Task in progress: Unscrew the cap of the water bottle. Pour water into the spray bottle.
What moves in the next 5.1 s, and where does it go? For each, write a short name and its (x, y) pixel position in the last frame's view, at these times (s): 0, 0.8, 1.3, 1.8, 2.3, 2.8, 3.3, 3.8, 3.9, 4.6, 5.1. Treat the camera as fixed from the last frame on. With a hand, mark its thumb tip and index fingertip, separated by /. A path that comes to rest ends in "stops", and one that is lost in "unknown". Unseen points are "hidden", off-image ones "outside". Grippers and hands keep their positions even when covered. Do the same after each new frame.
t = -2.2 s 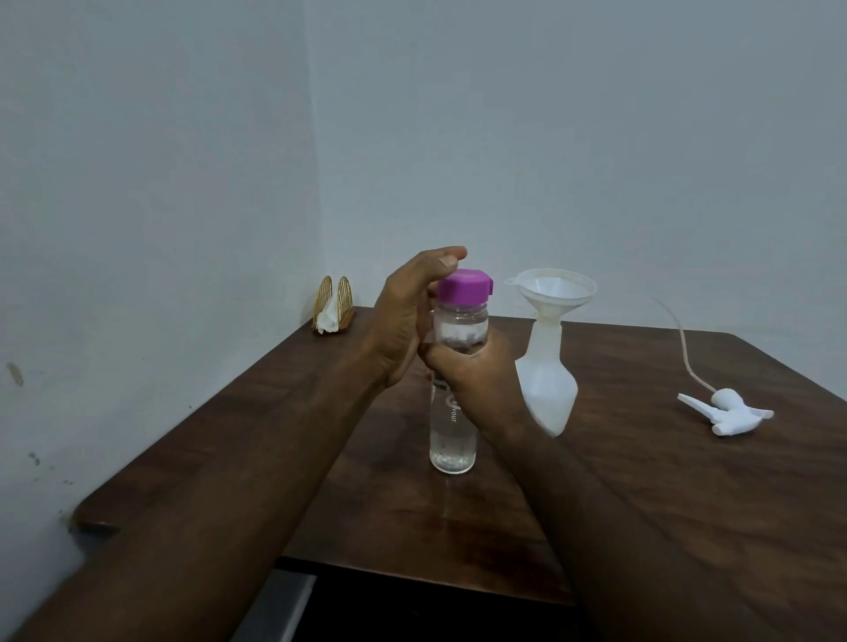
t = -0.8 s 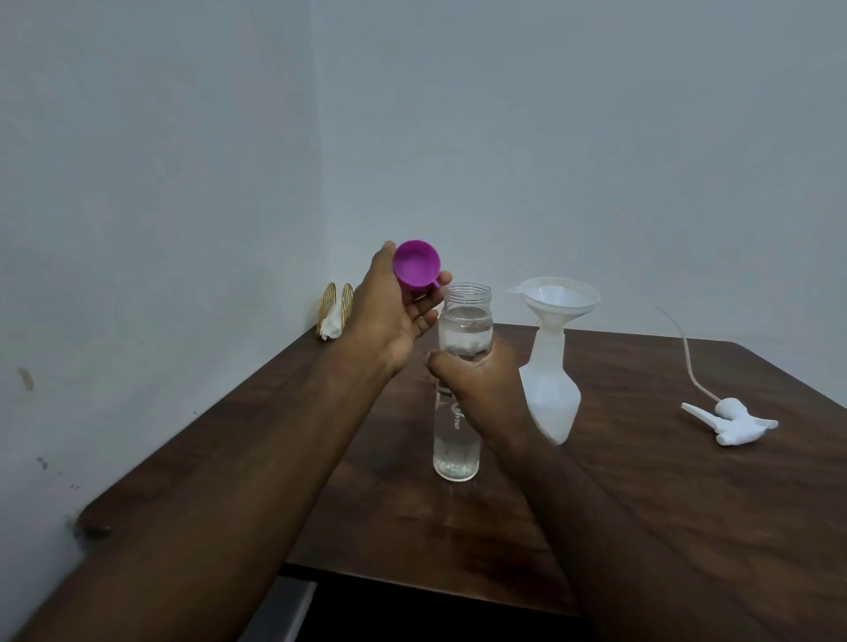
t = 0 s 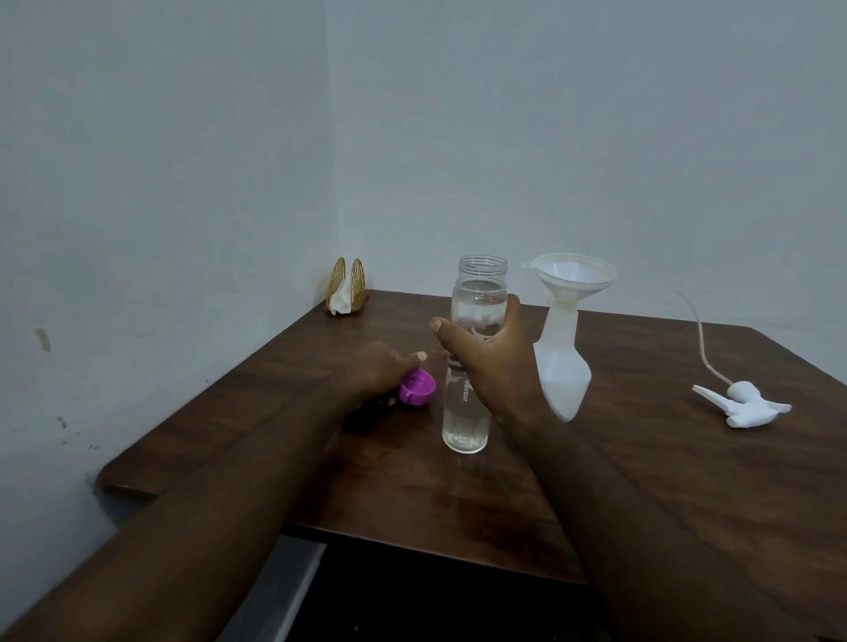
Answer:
clear water bottle: (472, 357) (498, 361) (607, 374) (635, 365) (636, 362) (663, 336) (685, 337) (708, 320) (709, 314) (712, 308) (715, 307)
left hand: (425, 352)/(410, 383) (454, 287)/(455, 322) (522, 241)/(522, 288) (533, 255)/(532, 281) (541, 256)/(539, 271) (539, 254)/(533, 270) (537, 255)/(531, 271) stops
right hand: (436, 320)/(470, 299) (472, 336)/(497, 312) (576, 349)/(600, 322) (603, 338)/(634, 323) (608, 338)/(635, 322) (625, 323)/(645, 300) (639, 331)/(659, 304) (651, 321)/(662, 274) (653, 319)/(661, 269) (654, 314)/(656, 255) (654, 315)/(658, 259)

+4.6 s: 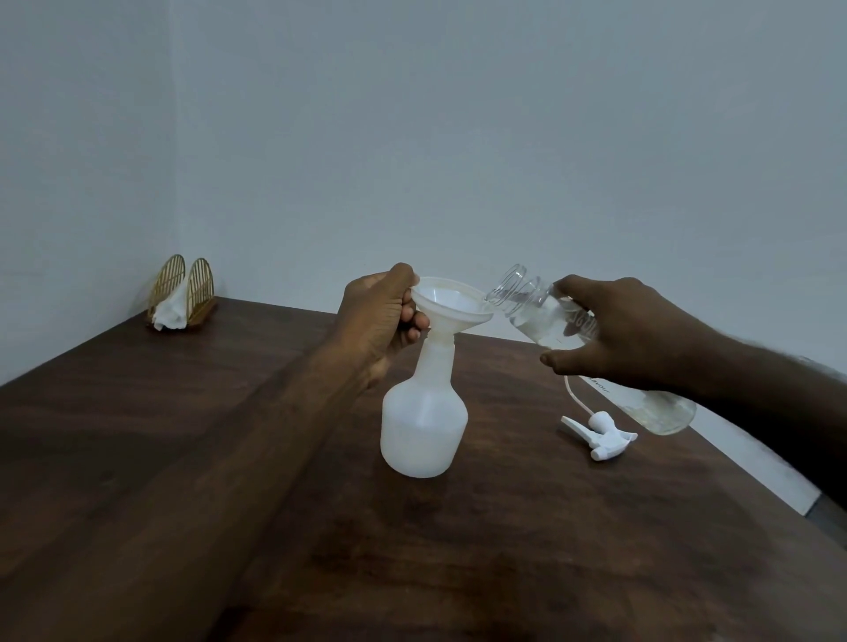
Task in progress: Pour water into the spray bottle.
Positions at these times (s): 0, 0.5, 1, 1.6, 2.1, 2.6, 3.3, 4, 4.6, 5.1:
clear water bottle: (592, 349) (594, 349) (597, 347) (598, 344) (600, 343) (600, 338) (599, 335) (601, 330) stops

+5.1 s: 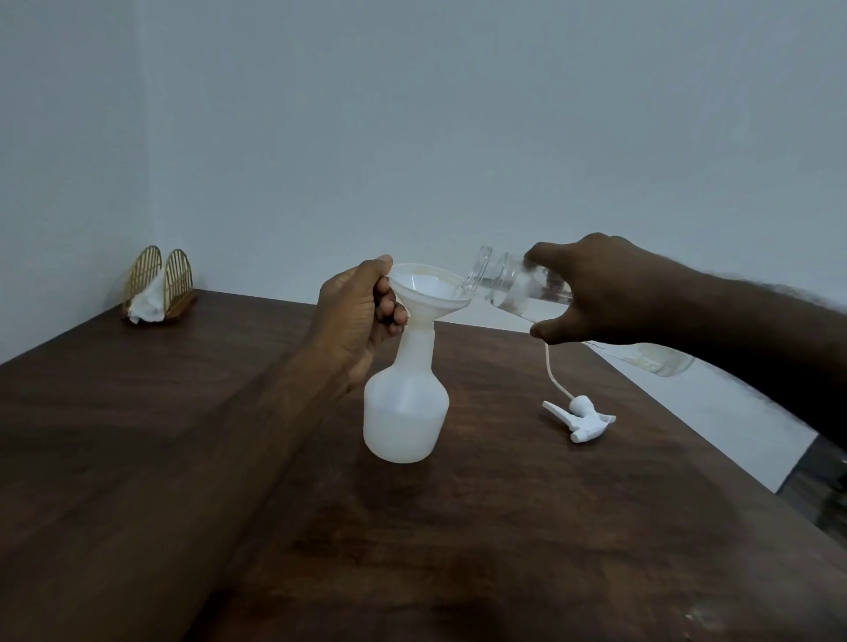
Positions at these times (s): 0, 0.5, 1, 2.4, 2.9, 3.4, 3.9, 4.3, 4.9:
clear water bottle: (578, 311) (579, 308) (579, 306) (581, 300) (581, 300) (583, 294) (583, 287) stops
right hand: (528, 326)/(520, 260) (526, 325)/(517, 257) (528, 324)/(518, 257) (530, 323)/(520, 257) (532, 323)/(521, 256) (534, 319)/(521, 252) (535, 314)/(520, 249) stops

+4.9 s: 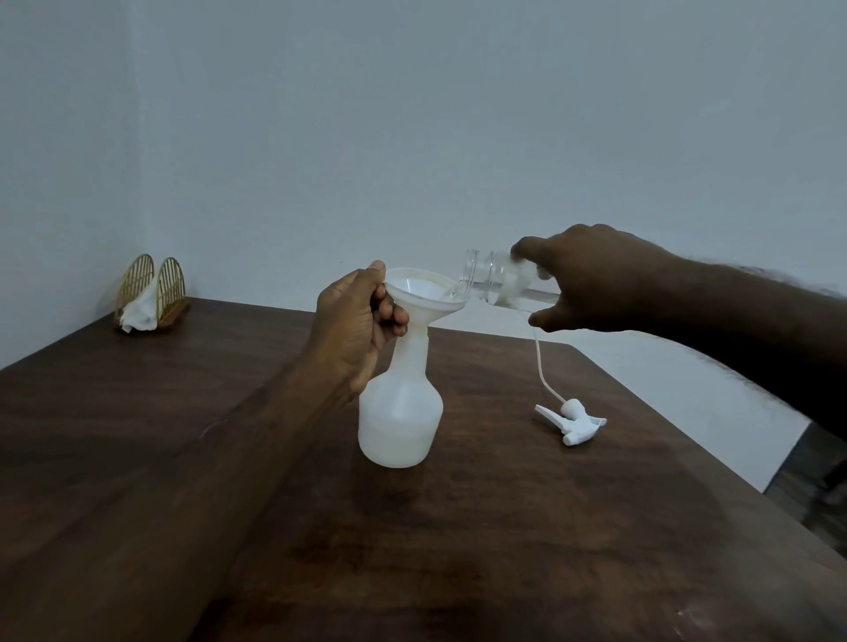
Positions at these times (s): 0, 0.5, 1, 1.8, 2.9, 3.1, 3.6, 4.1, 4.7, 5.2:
clear water bottle: (572, 287) (570, 282) (570, 277) (567, 271) (558, 216) (553, 206) (543, 201) (538, 216) (540, 227) (541, 219)
right hand: (529, 316)/(512, 253) (531, 311)/(512, 250) (531, 305)/(510, 244) (530, 294)/(506, 232) (527, 265)/(480, 204) (536, 247)/(475, 202) (539, 227)/(470, 199) (530, 252)/(493, 199) stops

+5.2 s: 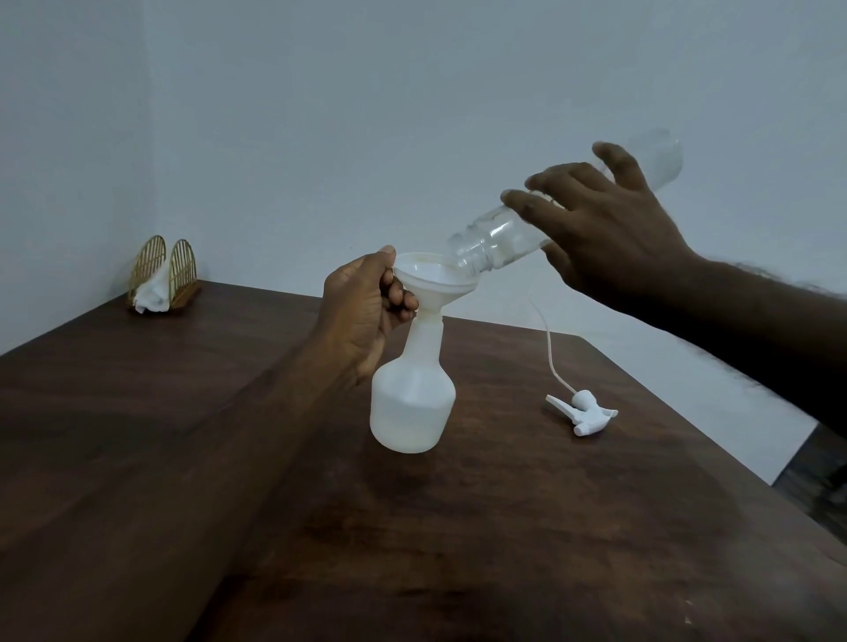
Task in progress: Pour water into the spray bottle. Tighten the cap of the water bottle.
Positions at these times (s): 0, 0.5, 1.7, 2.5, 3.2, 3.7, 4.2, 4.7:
clear water bottle: (565, 204) (560, 230) (496, 400) (388, 398) (381, 403) (381, 409) (379, 404) (323, 400)
purple bottle cap: hidden hidden hidden (254, 414) (306, 295) (380, 161) (412, 241) (339, 264)
white plastic funnel: (434, 278) (435, 277) (450, 291) stops
left hand: (394, 252)/(388, 283) (393, 252)/(387, 283) (332, 296)/(339, 333) (283, 414)/(261, 399) (315, 285)/(288, 273) (414, 193)/(335, 125) (452, 352)/(360, 258) (370, 343)/(355, 312)
right hand: (553, 238)/(521, 185) (549, 260)/(532, 196) (474, 393)/(507, 354) (346, 391)/(405, 341) (340, 405)/(400, 341) (427, 82)/(429, 153) (407, 239)/(390, 210) (336, 271)/(302, 233)

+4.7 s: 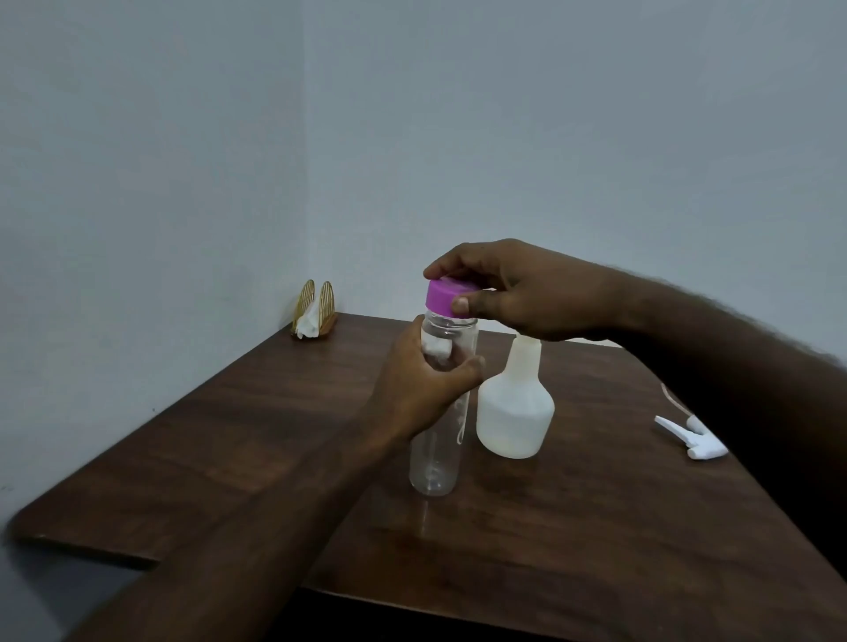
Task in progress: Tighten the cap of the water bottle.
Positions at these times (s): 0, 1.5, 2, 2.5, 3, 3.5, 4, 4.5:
left hand: (476, 357)/(464, 332) (482, 352)/(453, 319) (481, 352)/(454, 325) (479, 350)/(451, 325) (473, 353)/(457, 329) (487, 400)/(465, 372) (480, 389)/(461, 362) (462, 455)/(433, 392)
right hand: (451, 302)/(426, 276) (450, 263)/(438, 273) (445, 264)/(442, 257) (458, 236)/(468, 260) (433, 309)/(425, 281) (416, 322)/(430, 308) (421, 310)/(436, 308) (412, 405)/(448, 363)

